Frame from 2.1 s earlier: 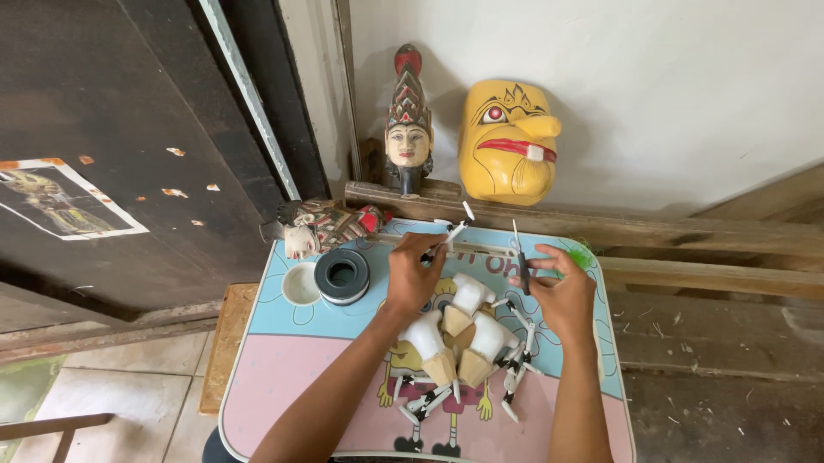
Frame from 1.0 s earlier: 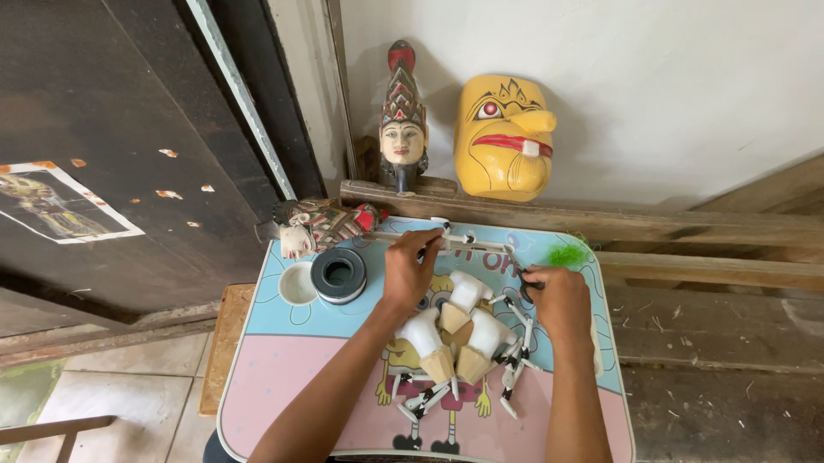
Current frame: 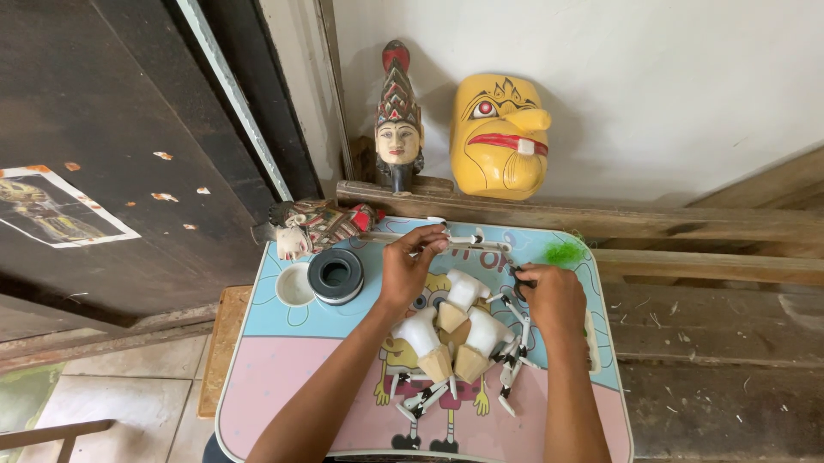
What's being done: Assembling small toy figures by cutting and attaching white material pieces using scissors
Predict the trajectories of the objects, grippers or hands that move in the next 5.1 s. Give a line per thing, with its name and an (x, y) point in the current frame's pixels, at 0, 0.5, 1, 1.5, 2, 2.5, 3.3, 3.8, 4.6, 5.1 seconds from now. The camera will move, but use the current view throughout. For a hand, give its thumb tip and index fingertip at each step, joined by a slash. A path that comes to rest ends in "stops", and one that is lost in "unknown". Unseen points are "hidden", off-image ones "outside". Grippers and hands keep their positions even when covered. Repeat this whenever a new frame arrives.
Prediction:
black-handled scissors: (516, 273) (515, 274) (512, 273) (510, 266) (506, 264) (504, 259) (520, 266) stops
white jointed puppet arm with black bands: (462, 239) (462, 236) (462, 242) (455, 243) (459, 247) (457, 246) (457, 248) (452, 248) (456, 255) (455, 256)
left hand: (447, 243)/(444, 227) (448, 246)/(452, 235) (444, 246)/(451, 236) (431, 255)/(437, 246) (437, 256)/(438, 250) (440, 255)/(446, 240) (446, 260)/(448, 252) (442, 258)/(443, 248) (443, 265)/(448, 248) (440, 270)/(443, 253)
right hand: (524, 290)/(518, 277) (521, 288)/(517, 277) (515, 288)/(509, 275) (514, 281)/(511, 268) (494, 263)/(495, 256) (493, 271)/(495, 268) (478, 267)/(475, 269) (484, 261)/(481, 264) (486, 260)/(483, 266) (477, 267)/(472, 271)

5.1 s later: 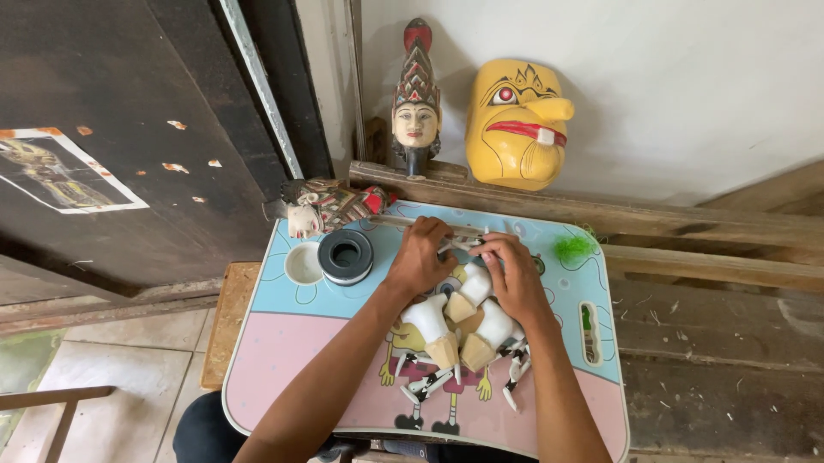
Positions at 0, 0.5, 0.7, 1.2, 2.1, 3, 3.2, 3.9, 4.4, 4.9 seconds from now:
left hand: (447, 253)/(451, 237) (438, 247)/(447, 233) (435, 234)/(456, 212) (416, 273)/(409, 269) (423, 263)/(419, 261) (420, 263)/(423, 264) (416, 263)/(420, 261) (420, 260)/(422, 264) (435, 257)/(434, 261) (417, 247)/(432, 239)
right hand: (486, 252)/(481, 256) (487, 250)/(483, 252) (492, 251)/(490, 252) (482, 260)/(479, 261) (479, 272)/(470, 267) (477, 271)/(474, 266) (482, 270)/(477, 265) (477, 268)/(470, 263) (470, 267)/(461, 259) (454, 263)/(451, 261)

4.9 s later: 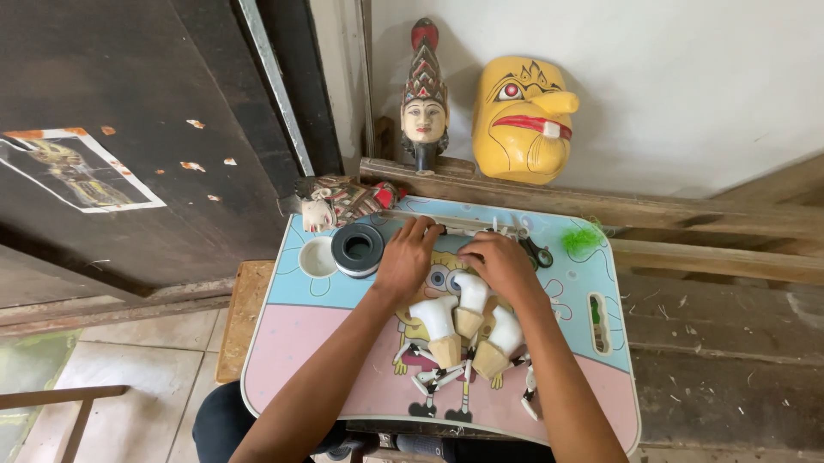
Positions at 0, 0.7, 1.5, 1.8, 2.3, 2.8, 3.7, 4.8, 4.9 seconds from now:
dark thread spool: (358, 248) (362, 242) (369, 235) stops
left hand: (425, 241)/(440, 233) (451, 251)/(446, 250) (439, 249)/(440, 249) (437, 246)/(437, 247) (437, 239)/(435, 242) (437, 241)/(436, 243) (434, 236)/(436, 238) (440, 244)/(441, 242) (439, 243)/(441, 242)
right hand: (462, 255)/(459, 254) (490, 251)/(493, 251) (522, 253)/(526, 250) (530, 250)/(531, 250) (532, 250)/(535, 251) (533, 252)/(537, 251) (535, 246)/(535, 248) (541, 246)/(535, 243) (541, 259)/(537, 244)

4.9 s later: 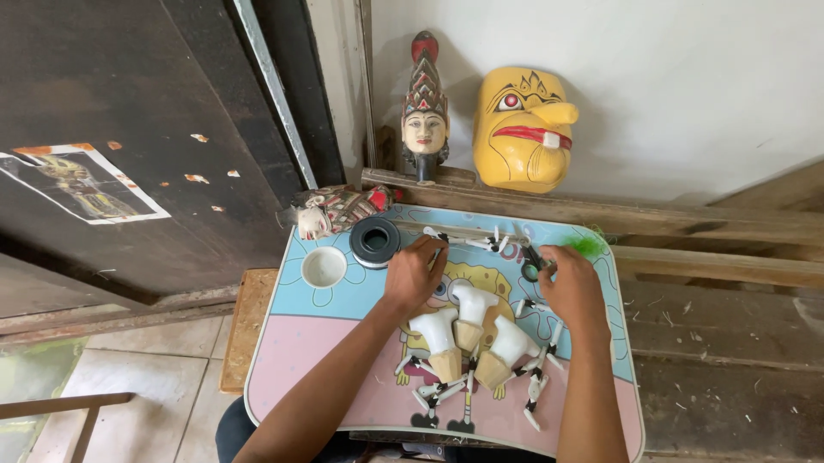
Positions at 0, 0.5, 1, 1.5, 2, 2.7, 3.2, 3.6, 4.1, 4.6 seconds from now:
black-handled scissors: (532, 253) (541, 249) (485, 280) (474, 273) (477, 271) (476, 271) (477, 265) (513, 240) (497, 254) (538, 245)
dark thread spool: (375, 240) (375, 240) (375, 240) (375, 240) (375, 240) (375, 240) (375, 240) (375, 240) (375, 240) (397, 236)
left hand: (445, 251)/(446, 250) (442, 248)/(445, 248) (446, 249)/(449, 246) (452, 252)/(454, 248) (456, 253)/(459, 249) (456, 254)/(462, 255) (448, 245)/(451, 243) (455, 253)/(461, 252) stops
right hand: (546, 266)/(542, 252) (547, 262)/(548, 237) (490, 285)/(478, 245) (480, 280)/(472, 243) (480, 278)/(467, 251) (478, 284)/(469, 260) (486, 288)/(479, 243) (488, 257)/(503, 243) (474, 265)/(485, 257) (516, 256)/(525, 252)

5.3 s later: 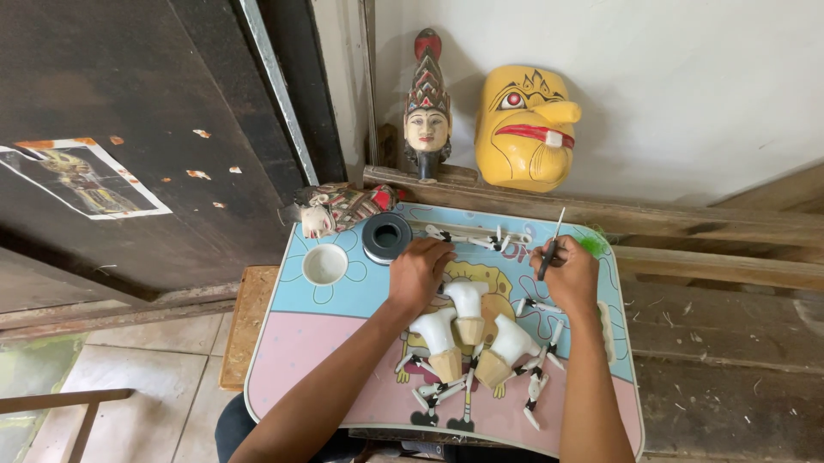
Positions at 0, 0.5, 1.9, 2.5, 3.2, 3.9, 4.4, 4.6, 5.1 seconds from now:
black-handled scissors: (551, 247) (557, 249) (480, 278) (480, 276) stops
right hand: (534, 258)/(541, 255) (543, 259)/(551, 257) (472, 277)/(470, 245) (466, 282)/(465, 258) (460, 284)/(455, 273) (462, 273)/(461, 263) (460, 281)/(456, 274) (463, 280)/(459, 273) (466, 277)/(459, 275)

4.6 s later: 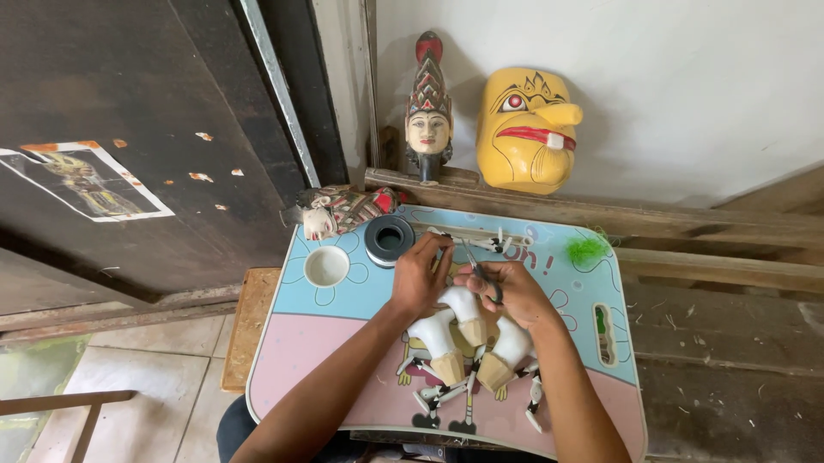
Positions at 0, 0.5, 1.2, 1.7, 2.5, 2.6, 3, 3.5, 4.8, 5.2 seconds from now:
black-handled scissors: (479, 271) (480, 273) (481, 271) (503, 258) (491, 260) (491, 261) (506, 257) (518, 259) (540, 255) (525, 260)
left hand: (451, 246)/(452, 249) (451, 246)/(452, 250) (451, 246)/(452, 248) (448, 243)/(451, 246) (450, 252)/(452, 250) (452, 253)/(453, 249) (450, 250)/(452, 248) (448, 268)/(446, 240) (452, 257)/(441, 240) (439, 245)/(442, 256)
right hand: (464, 282)/(460, 275) (467, 278)/(460, 277) (465, 287)/(464, 275) (483, 265)/(479, 241) (484, 272)/(487, 262) (487, 272)/(489, 261) (493, 267)/(502, 257) (498, 267)/(517, 261) (522, 264)/(529, 259) (510, 267)/(513, 257)

